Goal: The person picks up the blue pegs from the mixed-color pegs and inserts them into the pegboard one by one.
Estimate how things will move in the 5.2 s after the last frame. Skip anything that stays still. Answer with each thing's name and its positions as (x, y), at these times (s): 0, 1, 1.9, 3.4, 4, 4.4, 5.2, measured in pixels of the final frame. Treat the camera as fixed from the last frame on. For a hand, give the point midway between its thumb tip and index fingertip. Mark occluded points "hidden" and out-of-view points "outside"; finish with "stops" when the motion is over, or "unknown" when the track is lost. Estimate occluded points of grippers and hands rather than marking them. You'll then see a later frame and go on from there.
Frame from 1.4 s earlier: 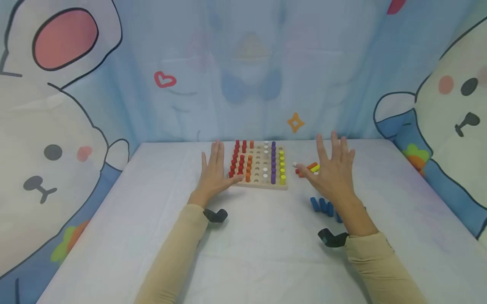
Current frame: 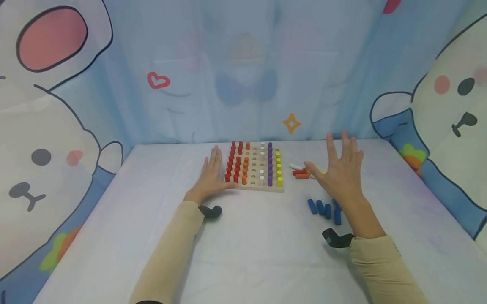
right hand: (328, 149) (336, 147) (369, 148) (366, 207) (364, 208) (362, 208) (356, 201)

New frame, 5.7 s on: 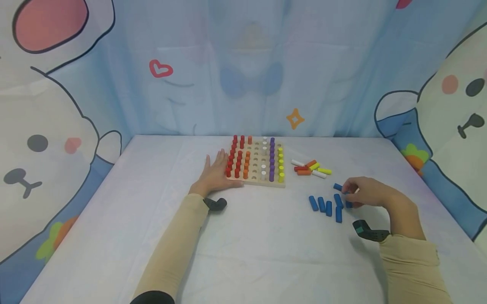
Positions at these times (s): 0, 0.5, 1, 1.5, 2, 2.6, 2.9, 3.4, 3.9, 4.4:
blue cylindrical peg: (348, 203) (342, 190) (331, 188) (318, 183) (297, 169) (279, 149) (273, 141) (265, 138) (259, 140) (259, 139)
right hand: (353, 196) (349, 190) (340, 184) (328, 178) (310, 166) (292, 148) (286, 140) (278, 137) (271, 136) (270, 135)

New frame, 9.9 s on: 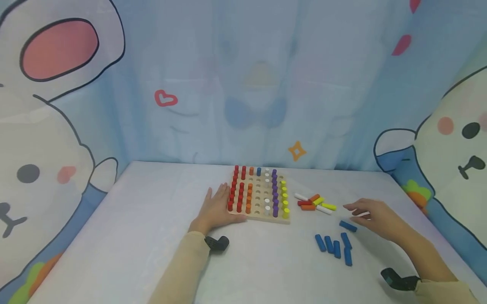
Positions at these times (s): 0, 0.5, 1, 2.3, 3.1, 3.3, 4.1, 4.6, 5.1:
blue cylindrical peg: (348, 226) (347, 226) (346, 222) (342, 222) (334, 222) (333, 222) (319, 222) (307, 221) (300, 217)
right hand: (356, 213) (360, 225) (356, 222) (351, 222) (343, 222) (342, 222) (328, 222) (316, 219) (309, 215)

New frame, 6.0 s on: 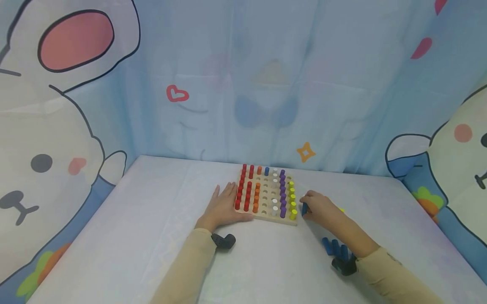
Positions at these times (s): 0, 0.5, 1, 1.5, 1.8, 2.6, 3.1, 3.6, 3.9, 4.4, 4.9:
blue cylindrical peg: (304, 209) (304, 207) (302, 205) (301, 203) (301, 201) (303, 191) (301, 188) (295, 183) (291, 182) (287, 179) (280, 176)
right hand: (314, 209) (312, 207) (312, 203) (312, 199) (312, 197) (314, 189) (312, 184) (307, 179) (304, 177) (298, 174) (292, 173)

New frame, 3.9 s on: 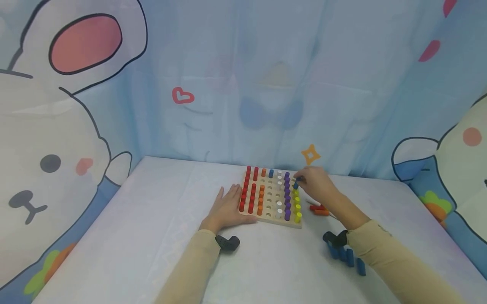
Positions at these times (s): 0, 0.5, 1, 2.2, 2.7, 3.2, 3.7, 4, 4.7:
blue cylindrical peg: (296, 184) (291, 181) (284, 179) (271, 177) stops
right hand: (308, 180) (303, 177) (296, 175) (285, 172) (283, 173) stops

